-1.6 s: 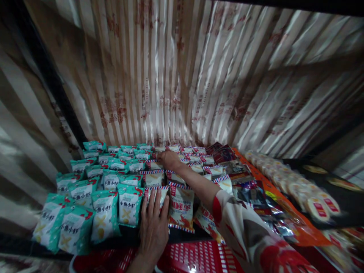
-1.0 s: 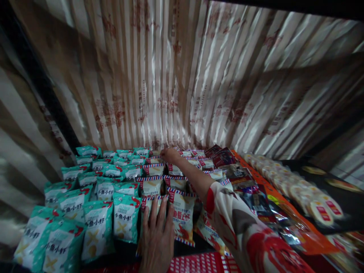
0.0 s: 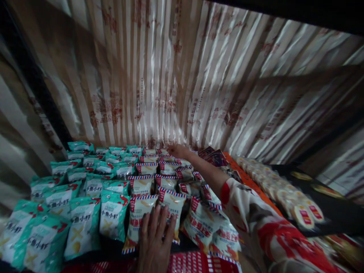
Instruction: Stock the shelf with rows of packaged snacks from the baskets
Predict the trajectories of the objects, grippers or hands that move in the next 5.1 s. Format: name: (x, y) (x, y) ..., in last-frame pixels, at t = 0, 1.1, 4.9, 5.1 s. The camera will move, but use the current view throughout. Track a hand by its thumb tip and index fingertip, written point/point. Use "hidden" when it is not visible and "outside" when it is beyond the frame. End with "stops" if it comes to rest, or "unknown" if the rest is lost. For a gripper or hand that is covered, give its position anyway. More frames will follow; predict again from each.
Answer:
left hand: (173, 233)/(175, 216) (183, 228)/(183, 210) unknown
right hand: (168, 151)/(168, 152) (168, 158)/(168, 157) outside/(351, 225) outside/(338, 216)

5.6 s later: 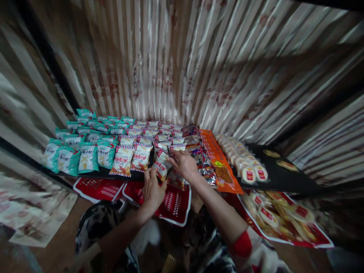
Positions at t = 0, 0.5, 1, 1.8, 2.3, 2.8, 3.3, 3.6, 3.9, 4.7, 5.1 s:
white shrimp snack bag with striped edges: (162, 165) (157, 161) (158, 159) stops
left hand: (162, 180)/(159, 169) (158, 172)/(149, 161) (158, 171)/(149, 159) (157, 168)/(150, 158) (157, 167)/(153, 158) (157, 166)/(154, 158) (158, 167)/(155, 158) (157, 166)/(154, 158) (158, 167)/(155, 158) (159, 168)/(154, 159) (160, 173)/(158, 162)
right hand: (169, 158)/(170, 153) (163, 152)/(161, 152) (167, 142)/(164, 141) (161, 140)/(159, 141) (165, 133)/(162, 132) (163, 132)/(161, 133) (166, 129)/(163, 129) (164, 128)/(164, 130) (167, 124)/(166, 125) (180, 128)/(178, 127) (192, 170)/(193, 161)

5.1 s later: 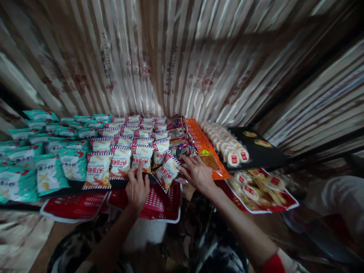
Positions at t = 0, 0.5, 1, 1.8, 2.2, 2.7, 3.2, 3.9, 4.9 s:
white shrimp snack bag with striped edges: (167, 171) (164, 172) (162, 165) stops
left hand: (145, 176)/(141, 164) (144, 176)/(140, 164) (144, 176)/(140, 165) (165, 174)/(155, 160) (166, 174)/(157, 161) (166, 174)/(164, 163) (164, 168)/(162, 160) (163, 170)/(161, 160) (179, 189)/(184, 179)
right hand: (180, 168)/(181, 157) (171, 169)/(168, 156) (167, 160)/(164, 152) (174, 155)/(171, 148) (180, 148)/(174, 143) (169, 142)/(165, 135) (170, 138)/(166, 137) (176, 183)/(172, 174) (206, 154)/(200, 150)

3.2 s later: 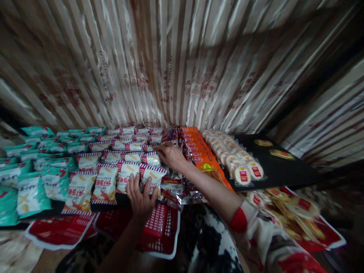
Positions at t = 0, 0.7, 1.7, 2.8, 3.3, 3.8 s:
bunch of red and purple foil packets: (174, 159) (174, 159) (174, 159) (181, 158) stops
left hand: (153, 187)/(150, 178) (152, 189)/(148, 178) (167, 216)/(170, 205) (184, 150)/(169, 140) (182, 151)/(168, 141) (182, 151)/(170, 143)
right hand: (160, 152)/(157, 149) (166, 207)/(162, 194) (200, 173)/(193, 166) (185, 135)/(182, 137) (179, 135)/(178, 136) (171, 137)/(177, 133)

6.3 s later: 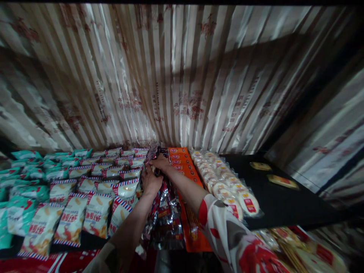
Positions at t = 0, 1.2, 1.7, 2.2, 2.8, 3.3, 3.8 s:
white shrimp snack bag with striped edges: (119, 217) (119, 217) (119, 217) (119, 217) (119, 217) (127, 220) (128, 221)
bunch of red and purple foil packets: (163, 189) (170, 175) (194, 182) (194, 190) (189, 195) (179, 196) (179, 196)
left hand: (160, 176)/(148, 165) (178, 169)/(169, 161) (201, 177)/(189, 164) (172, 209)/(168, 192) (146, 250)/(153, 232) (130, 250)/(120, 234) (150, 254)/(149, 234)
right hand: (150, 163)/(158, 157) (171, 160)/(169, 158) (193, 166)/(190, 166) (192, 168)/(191, 165) (179, 170)/(177, 164) (148, 208)/(150, 182) (148, 206)/(143, 179)

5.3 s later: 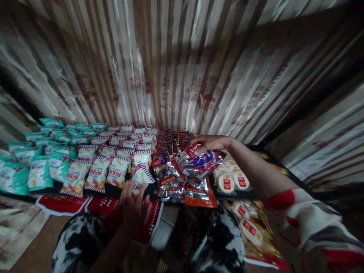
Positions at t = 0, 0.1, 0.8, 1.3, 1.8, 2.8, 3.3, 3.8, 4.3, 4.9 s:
white shrimp snack bag with striped edges: (76, 177) (76, 177) (76, 177) (76, 177) (76, 177) (76, 177) (77, 173) (77, 173) (77, 164) (80, 167)
white shrimp snack bag with striped edges: (97, 174) (97, 174) (97, 174) (97, 174) (97, 174) (97, 174) (97, 174) (98, 169) (100, 169) (103, 168)
white shrimp snack bag with striped edges: (141, 180) (141, 179) (139, 176) (138, 174) (135, 174) stops
left hand: (146, 196)/(144, 186) (146, 193)/(143, 182) (144, 183)/(135, 174) (137, 186)/(127, 176) (123, 188)/(118, 180) (74, 188)/(69, 182) (77, 181)/(64, 174) (75, 181)/(68, 175) (69, 179)/(64, 170) (67, 180)/(66, 175)
right hand: (194, 156)/(192, 153) (200, 157)/(198, 153) (177, 150)/(172, 148) (139, 178)/(144, 162) (139, 173)/(141, 164) (111, 203)/(101, 198) (93, 192)/(84, 187) (81, 180)/(84, 171) (79, 164)/(89, 157) (78, 166)/(87, 157)

